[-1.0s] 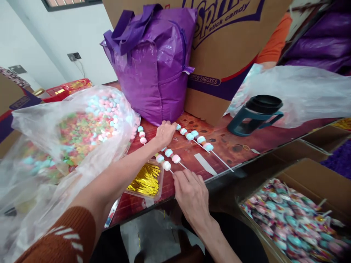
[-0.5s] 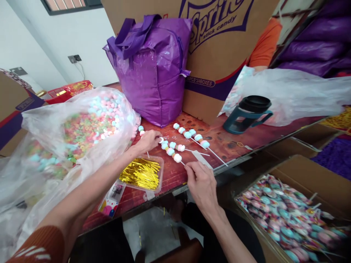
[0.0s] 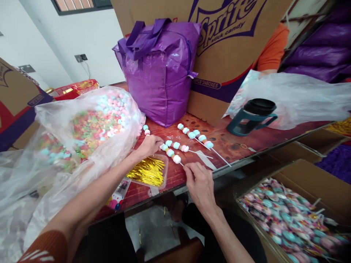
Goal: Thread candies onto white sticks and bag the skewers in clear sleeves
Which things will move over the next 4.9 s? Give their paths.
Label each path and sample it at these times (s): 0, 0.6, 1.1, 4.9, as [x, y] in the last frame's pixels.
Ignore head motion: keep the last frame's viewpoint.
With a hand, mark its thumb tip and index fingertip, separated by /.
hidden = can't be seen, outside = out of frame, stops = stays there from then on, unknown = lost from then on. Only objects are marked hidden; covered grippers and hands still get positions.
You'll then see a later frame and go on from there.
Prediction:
left hand: [161, 144]/[164, 147] [163, 146]/[166, 148] [161, 148]/[166, 149] [164, 237]/[171, 242]
right hand: [187, 166]/[184, 171] [184, 166]/[179, 168] [180, 162]/[176, 167] unknown

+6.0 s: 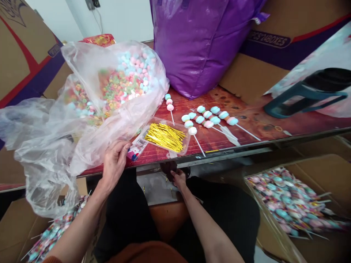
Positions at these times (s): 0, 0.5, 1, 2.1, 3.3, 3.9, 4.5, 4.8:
candy skewer with white bottom marshmallow: [190, 126] [190, 126] [190, 126] [190, 126] [190, 126] [190, 126] [205, 174] [197, 181]
clear printed sleeve: hidden [130, 169] [171, 176] [177, 176] [184, 179] [169, 165] [168, 152] [170, 159]
left hand: [129, 145]/[133, 147] [125, 170]/[130, 166] [170, 173]/[175, 174] [180, 172]/[177, 173] [174, 169]/[172, 172] [156, 155]/[155, 157] [159, 144]/[158, 149] [159, 147]/[158, 149]

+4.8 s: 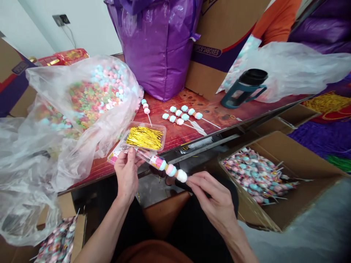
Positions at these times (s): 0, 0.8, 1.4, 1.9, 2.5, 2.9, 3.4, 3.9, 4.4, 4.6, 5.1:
candy skewer with white bottom marshmallow: [172, 171] [163, 171] [161, 170] [158, 171] [159, 173] [165, 173] [172, 158] [172, 148] [173, 152] [176, 155] [174, 174]
clear printed sleeve: [146, 156] [147, 159] [146, 158] [141, 157] [139, 157] [138, 157] [145, 161] [149, 163] [153, 167] [150, 162] [143, 156]
left hand: [135, 148]/[136, 150] [149, 154]/[149, 154] [155, 157]/[154, 159] [145, 153]/[152, 160] [139, 150]/[147, 155] [138, 152]/[139, 155] [143, 152]/[149, 155] [146, 160]/[145, 163] [144, 159]/[143, 163] [137, 155]/[137, 159] [133, 150]/[135, 155]
right hand: [191, 182]/[185, 183] [180, 183]/[173, 183] [175, 183]/[169, 186] [173, 183]/[169, 191] [176, 185]/[172, 191] [179, 186]/[176, 189] [170, 177]/[170, 179] [163, 166]/[162, 173] [168, 168]/[169, 180] [178, 174]/[174, 177] [184, 193]/[178, 194]

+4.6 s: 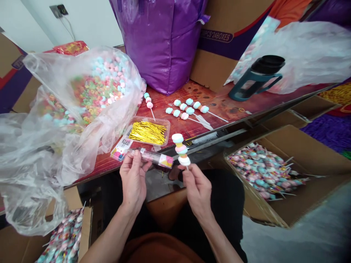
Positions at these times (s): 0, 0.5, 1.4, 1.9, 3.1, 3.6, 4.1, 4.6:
candy skewer with white bottom marshmallow: [181, 150] [178, 170] [168, 169] [162, 165] [156, 165] [157, 160] [154, 160] [149, 159]
clear printed sleeve: [154, 157] [147, 151] [153, 156] [150, 154] [147, 151] [150, 150] [146, 150] [141, 149]
left hand: [141, 151]/[140, 154] [136, 145]/[138, 150] [142, 146]/[143, 150] [154, 151]/[156, 151] [153, 153]/[156, 154] [158, 154]/[162, 157] [151, 150]/[154, 152] [143, 148]/[148, 149]
right hand: [183, 170]/[178, 173] [189, 188]/[182, 190] [181, 184]/[178, 186] [175, 181]/[169, 182] [169, 181]/[158, 163] [166, 176]/[164, 163] [163, 174]/[164, 181] [159, 176]/[155, 178]

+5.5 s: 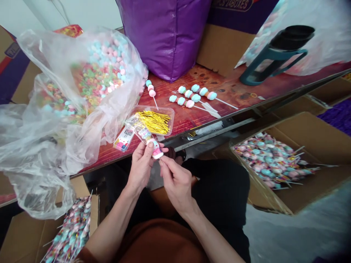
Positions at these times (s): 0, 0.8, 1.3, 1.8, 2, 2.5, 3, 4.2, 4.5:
candy skewer with white bottom marshmallow: [152, 145] [152, 145] [149, 138] [148, 139] [138, 141] [131, 136] [128, 135] [157, 133] [159, 137]
clear printed sleeve: [145, 134] [148, 139] [146, 134] [148, 139] [138, 141] [131, 136] [128, 135] [157, 131] [160, 135]
gold twist tie: hidden hidden hidden hidden hidden hidden hidden [142, 146] [152, 155]
left hand: [153, 142]/[156, 142] [153, 143]/[158, 144] [157, 147]/[161, 146] [159, 153]/[167, 152] [147, 147]/[154, 145] [139, 148]/[146, 145] [123, 146]/[131, 152] [150, 146]/[150, 151] [152, 150]/[151, 155]
right hand: [163, 163]/[155, 159] [164, 163]/[156, 160] [163, 170]/[162, 181] [157, 160]/[159, 171] [153, 162]/[153, 170] [145, 155]/[147, 165] [148, 114]/[147, 114] [151, 148]/[154, 153] [156, 154]/[155, 155]

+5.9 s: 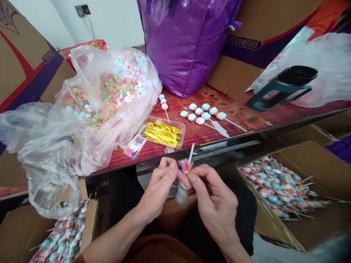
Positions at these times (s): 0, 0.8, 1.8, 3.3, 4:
candy skewer with pink bottom marshmallow: [192, 118] [192, 118] [192, 118] [194, 116] [187, 155]
clear printed sleeve: hidden hidden [150, 162] [154, 138] [156, 143]
left hand: [175, 161]/[186, 183] [136, 146]/[139, 143] [149, 162]/[144, 166] [145, 132]/[141, 137] [146, 137]/[144, 141]
right hand: [192, 175]/[187, 181] [275, 179]/[262, 177] [151, 166]/[151, 168] [210, 125]/[205, 127] [207, 171]/[203, 169]

